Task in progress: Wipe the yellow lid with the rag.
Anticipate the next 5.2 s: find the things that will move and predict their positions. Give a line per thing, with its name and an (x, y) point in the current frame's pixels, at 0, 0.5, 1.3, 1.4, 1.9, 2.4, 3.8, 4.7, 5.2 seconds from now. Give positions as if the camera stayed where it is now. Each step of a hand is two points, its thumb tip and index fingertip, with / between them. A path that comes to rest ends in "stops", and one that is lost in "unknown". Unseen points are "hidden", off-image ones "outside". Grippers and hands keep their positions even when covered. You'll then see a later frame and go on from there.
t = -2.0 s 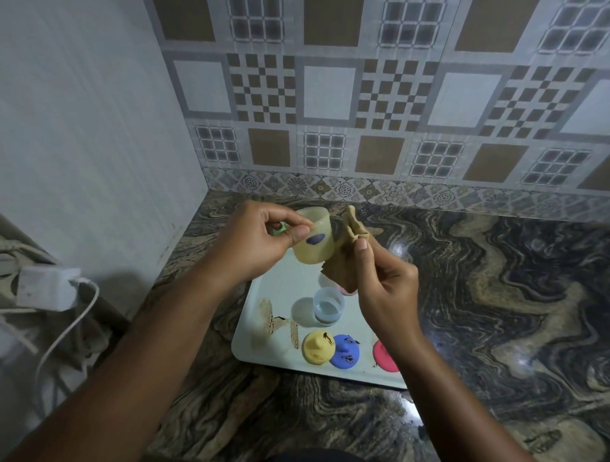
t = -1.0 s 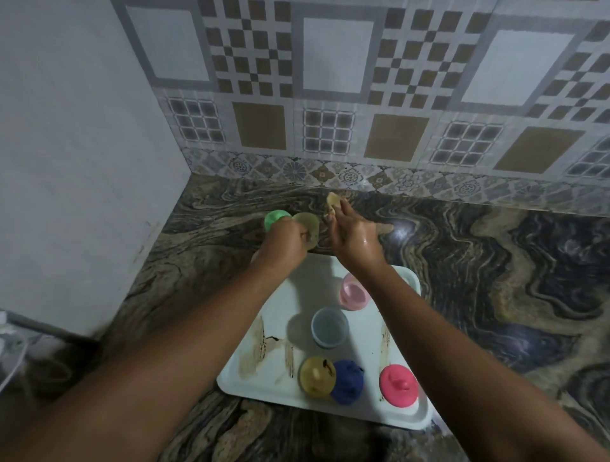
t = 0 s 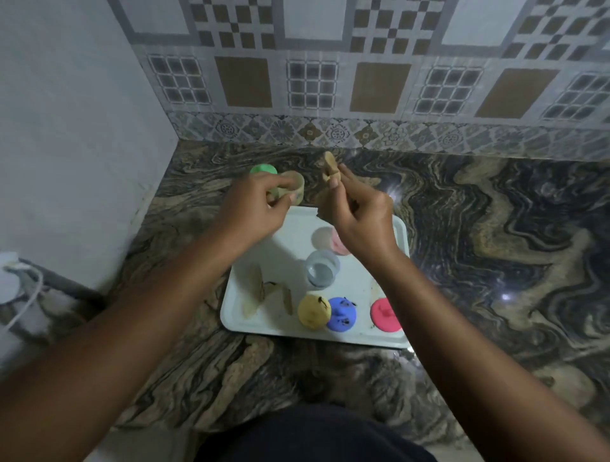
yellow spouted lid: (314, 311) (319, 313) (324, 303) (326, 300) (326, 263) (328, 248) (332, 245) stops
tan rag: (330, 179) (355, 293) (342, 314) (338, 316) (350, 271) (352, 245) (361, 229) (358, 236) (359, 236)
left hand: (292, 196)/(293, 182) (317, 316)/(314, 306) (317, 305)/(314, 297) (321, 300)/(320, 293) (312, 275)/(329, 263) (307, 247)/(345, 244) (331, 258)/(354, 247) (321, 253)/(356, 259) (317, 243)/(349, 239)
right hand: (338, 183)/(327, 181) (362, 303)/(348, 302) (352, 314)/(337, 306) (352, 306)/(334, 301) (357, 275)/(346, 255) (355, 264)/(350, 239) (368, 255)/(357, 235) (360, 258)/(362, 236) (361, 259)/(359, 237)

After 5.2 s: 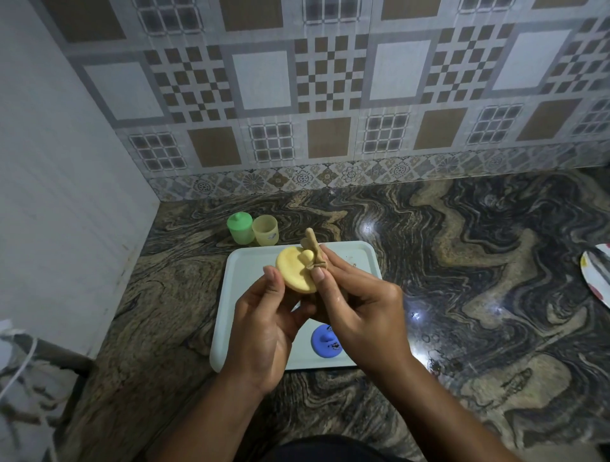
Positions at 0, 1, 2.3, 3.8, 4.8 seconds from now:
tan rag: (315, 255) (317, 251) (321, 249) (328, 240) (315, 245)
left hand: (279, 265)/(308, 259) (292, 274)/(312, 269) (292, 273)/(314, 261) (287, 272)/(313, 272) (279, 268)/(306, 262)
right hand: (319, 273)/(315, 256) (322, 274)/(316, 258) (323, 270)/(318, 257) (332, 261)/(328, 250) (318, 269)/(313, 257)

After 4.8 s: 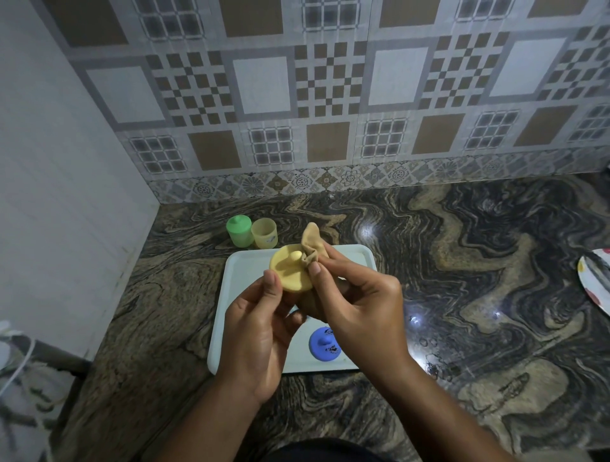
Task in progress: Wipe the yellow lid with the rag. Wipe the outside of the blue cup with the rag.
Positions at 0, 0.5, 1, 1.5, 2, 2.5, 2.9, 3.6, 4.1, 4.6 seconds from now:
yellow spouted lid: (293, 268) (290, 270) (291, 270) (291, 273) (280, 272) (251, 225) (260, 219) stops
tan rag: (313, 249) (314, 248) (319, 259) (311, 283) (309, 274) (279, 203) (278, 206) (287, 206) (296, 197) (324, 246)
left hand: (277, 270)/(303, 265) (282, 276)/(301, 267) (277, 277)/(292, 271) (278, 275)/(277, 256) (270, 273)/(267, 260) (247, 224)/(245, 220) (255, 219)/(253, 216) (264, 222)/(259, 219) (265, 218)/(256, 204) (274, 255)/(273, 243)
right hand: (316, 272)/(311, 260) (318, 269)/(313, 259) (325, 259)/(319, 250) (319, 268)/(311, 253) (314, 258)/(303, 254) (280, 222)/(281, 209) (280, 218)/(278, 212) (291, 216)/(288, 216) (301, 199)/(299, 210) (331, 243)/(323, 232)

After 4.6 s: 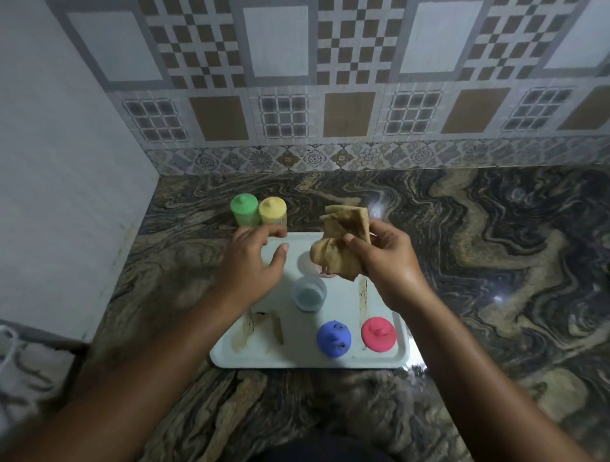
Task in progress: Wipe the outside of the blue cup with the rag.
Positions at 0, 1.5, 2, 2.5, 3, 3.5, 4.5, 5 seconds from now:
translucent blue cup: (309, 293) (318, 255) (322, 266) (329, 259) (330, 261) (323, 261) (333, 257) (329, 257)
tan rag: (341, 241) (366, 258) (360, 265) (374, 262) (374, 265) (361, 264) (376, 257) (373, 259)
left hand: (284, 247)/(283, 233) (291, 252)/(301, 230) (313, 253)/(317, 253) (318, 246)/(327, 237) (317, 256)/(325, 245) (313, 245)/(324, 240) (316, 244)/(325, 236) (308, 248)/(314, 239)
right hand: (349, 238)/(342, 226) (317, 317)/(325, 278) (308, 320)/(329, 294) (319, 311)/(342, 303) (318, 313)/(337, 297) (311, 310)/(336, 270) (327, 307)/(345, 275) (319, 310)/(341, 279)

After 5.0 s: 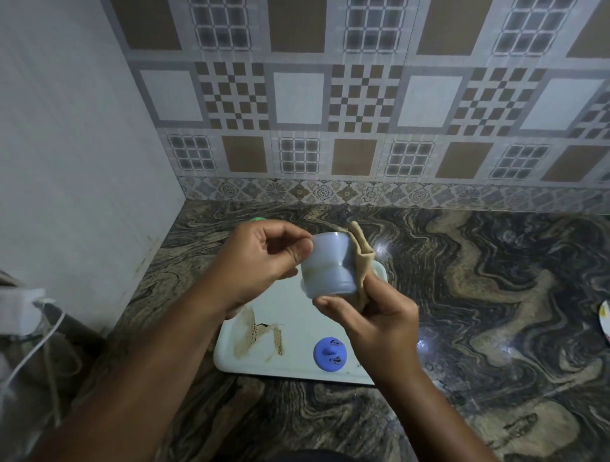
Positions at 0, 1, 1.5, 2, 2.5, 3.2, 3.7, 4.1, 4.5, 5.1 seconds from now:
translucent blue cup: (329, 266) (322, 268) (318, 272) (326, 269) (317, 263) (323, 256) (323, 256) (319, 258) (315, 261) (330, 254)
tan rag: (362, 260) (348, 257) (336, 253) (357, 252) (351, 239) (350, 255) (352, 261) (339, 259) (338, 266) (362, 263)
left hand: (311, 243)/(316, 238) (326, 238)/(332, 236) (318, 246)/(324, 245) (310, 246)/(320, 244) (308, 237)/(318, 232) (312, 230)/(319, 226) (306, 233)/(314, 226) (315, 236)/(315, 235) (311, 233)/(315, 230) (313, 234)/(321, 224)
right hand: (316, 298)/(336, 277) (311, 296)/(342, 251) (301, 298)/(338, 242) (363, 262)/(344, 264) (348, 279)/(347, 245) (311, 289)/(353, 235) (317, 283)/(353, 243) (314, 288)/(349, 246) (309, 291)/(344, 251) (322, 282)/(364, 240)

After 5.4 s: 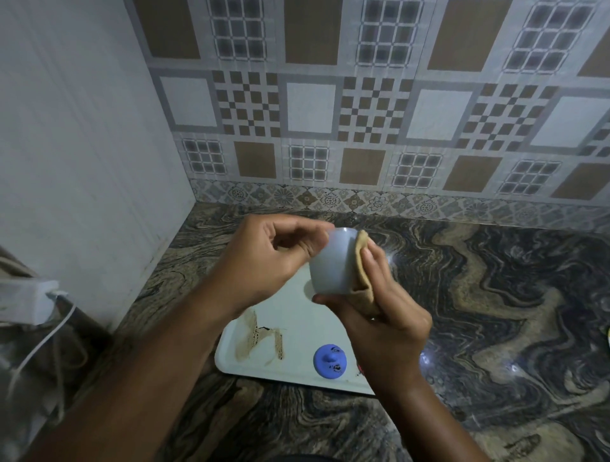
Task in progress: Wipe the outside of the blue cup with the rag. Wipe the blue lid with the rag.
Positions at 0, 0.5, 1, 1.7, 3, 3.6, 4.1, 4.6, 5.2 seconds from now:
translucent blue cup: (334, 262) (333, 258) (326, 264) (335, 264) (310, 247) (323, 225) (323, 238) stops
tan rag: (363, 272) (369, 271) (358, 274) (369, 274) (343, 270) (346, 215) (347, 221) (355, 227) (358, 335)
left hand: (327, 238)/(333, 226) (316, 238)/(324, 228) (313, 247)/(321, 239) (321, 232)/(328, 224) (300, 241)/(301, 237) (320, 232)/(320, 236) (322, 242)/(322, 241) (323, 231)/(321, 221) (322, 357)/(330, 342)
right hand: (325, 291)/(370, 251) (326, 293)/(369, 248) (313, 298)/(353, 251) (324, 297)/(359, 260) (352, 255)/(338, 260) (345, 224)/(345, 217) (344, 229)/(346, 222) (353, 229)/(352, 222) (359, 330)/(353, 343)

